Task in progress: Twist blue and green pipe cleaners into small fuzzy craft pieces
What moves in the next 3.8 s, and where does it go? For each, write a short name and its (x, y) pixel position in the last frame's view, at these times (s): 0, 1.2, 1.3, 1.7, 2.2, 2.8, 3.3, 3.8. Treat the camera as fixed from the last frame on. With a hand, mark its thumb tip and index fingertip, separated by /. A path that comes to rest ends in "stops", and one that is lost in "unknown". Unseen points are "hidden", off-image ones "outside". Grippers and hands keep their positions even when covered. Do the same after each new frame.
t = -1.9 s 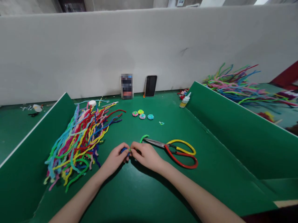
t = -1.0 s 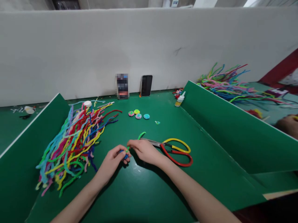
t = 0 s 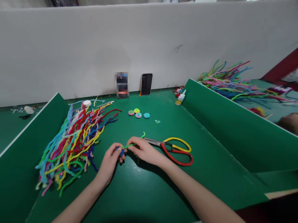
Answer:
blue pipe cleaner coil with green stem: (123, 151) (128, 161) (128, 161) (126, 159) (123, 154) stops
left hand: (124, 147)/(124, 148) (133, 158)/(131, 161) (132, 158)/(131, 161) (131, 152)/(128, 157) (126, 148)/(123, 154) (125, 149)/(125, 155) (121, 148)/(122, 152) (122, 148)/(122, 152)
right hand: (130, 147)/(128, 149) (128, 148)/(131, 147) (129, 148)/(131, 146) (129, 146)/(129, 145) (125, 151)/(123, 152) (127, 152)/(125, 154) (124, 153)/(124, 154) (125, 151)/(122, 153)

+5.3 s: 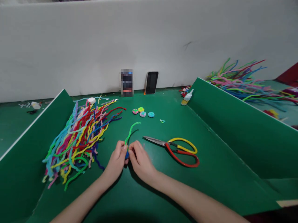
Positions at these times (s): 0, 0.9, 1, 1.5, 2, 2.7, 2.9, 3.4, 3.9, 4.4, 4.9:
blue pipe cleaner coil with green stem: (127, 153) (124, 155) (124, 156) (128, 150) (129, 151) (128, 147) (129, 148) (129, 147) (126, 148) (129, 146) (127, 150)
left hand: (128, 145)/(128, 151) (128, 146)/(126, 148) (128, 146)/(126, 148) (129, 151)/(129, 146) (125, 153)/(132, 151) (132, 150)/(129, 148) (128, 151)/(130, 148) (125, 144)/(131, 146) (130, 150)/(129, 149) (126, 148)/(130, 143) (130, 151)/(130, 149)
right hand: (130, 149)/(129, 154) (130, 155)/(121, 150) (129, 156)/(121, 152) (133, 150)/(128, 151) (130, 146)/(132, 149) (132, 146)/(132, 148) (132, 146)/(134, 147) (134, 144)/(132, 147) (132, 147)/(131, 149) (133, 145)/(134, 147) (132, 147)/(131, 150)

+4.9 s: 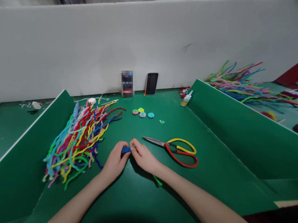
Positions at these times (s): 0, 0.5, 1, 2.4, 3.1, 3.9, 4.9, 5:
blue pipe cleaner coil with green stem: (127, 150) (125, 145) (123, 144) (126, 147) (119, 140) (115, 137) (117, 139) (118, 139)
scissors with red and yellow handles: (171, 147) (171, 147) (171, 147) (171, 147) (170, 148) (161, 138) (140, 144) (141, 145)
left hand: (130, 151)/(130, 149) (127, 144)/(125, 141) (124, 142)/(123, 140) (129, 151)/(131, 143) (121, 139)/(122, 140) (117, 135)/(117, 139) (123, 139)/(122, 141) (123, 140)/(122, 141)
right hand: (132, 147)/(131, 150) (130, 145)/(131, 146) (127, 149)/(129, 153) (131, 148)/(129, 151) (173, 137)/(172, 138) (161, 142)/(160, 136) (140, 153)/(145, 145) (139, 155)/(145, 145)

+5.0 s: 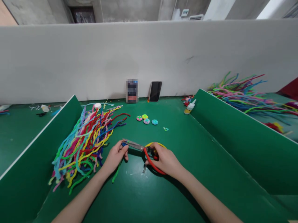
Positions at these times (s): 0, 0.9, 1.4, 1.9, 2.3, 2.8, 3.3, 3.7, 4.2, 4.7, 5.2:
blue pipe cleaner coil with green stem: (124, 144) (125, 148) (127, 151) (128, 151) (130, 151) (131, 149) (128, 146) (128, 147) (130, 150) stops
scissors with red and yellow handles: (147, 151) (147, 152) (147, 153) (148, 153) (148, 153) (157, 144) (156, 143) (161, 144) stops
left hand: (129, 145)/(128, 146) (132, 149)/(130, 151) (132, 151)/(130, 157) (133, 152)/(131, 160) (134, 152)/(130, 161) (133, 153)/(135, 146) (127, 146)/(129, 142) (129, 150)/(127, 145) (131, 152)/(131, 155) (134, 152)/(132, 154) (133, 151)/(131, 152)
right hand: (145, 161)/(150, 152) (146, 157)/(150, 153) (145, 161)/(150, 154) (154, 158)/(151, 155) (155, 158)/(151, 155) (157, 145)/(160, 145) (156, 147)/(154, 142) (130, 147)/(129, 149) (130, 151)/(132, 153) (131, 150)/(132, 152) (131, 147)/(133, 151)

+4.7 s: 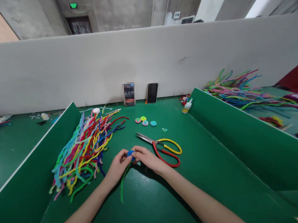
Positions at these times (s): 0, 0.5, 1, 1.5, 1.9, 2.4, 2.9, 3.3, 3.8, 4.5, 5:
left hand: (133, 156)/(131, 157) (132, 154)/(131, 156) (130, 150)/(130, 151) (134, 152)/(130, 155) (132, 151)/(130, 153) (132, 151)/(131, 153) (132, 151)/(131, 156) (135, 154)/(132, 154) (131, 151)/(130, 152) (132, 157)/(132, 159) (129, 150)/(128, 157)
right hand: (130, 154)/(132, 156) (130, 151)/(132, 154) (130, 153)/(131, 153) (130, 151)/(131, 151) (130, 151)/(130, 151) (132, 152)/(128, 150) (132, 154)/(132, 156) (133, 151)/(133, 154) (134, 152)/(128, 148) (134, 158)/(132, 158) (133, 155)/(132, 155)

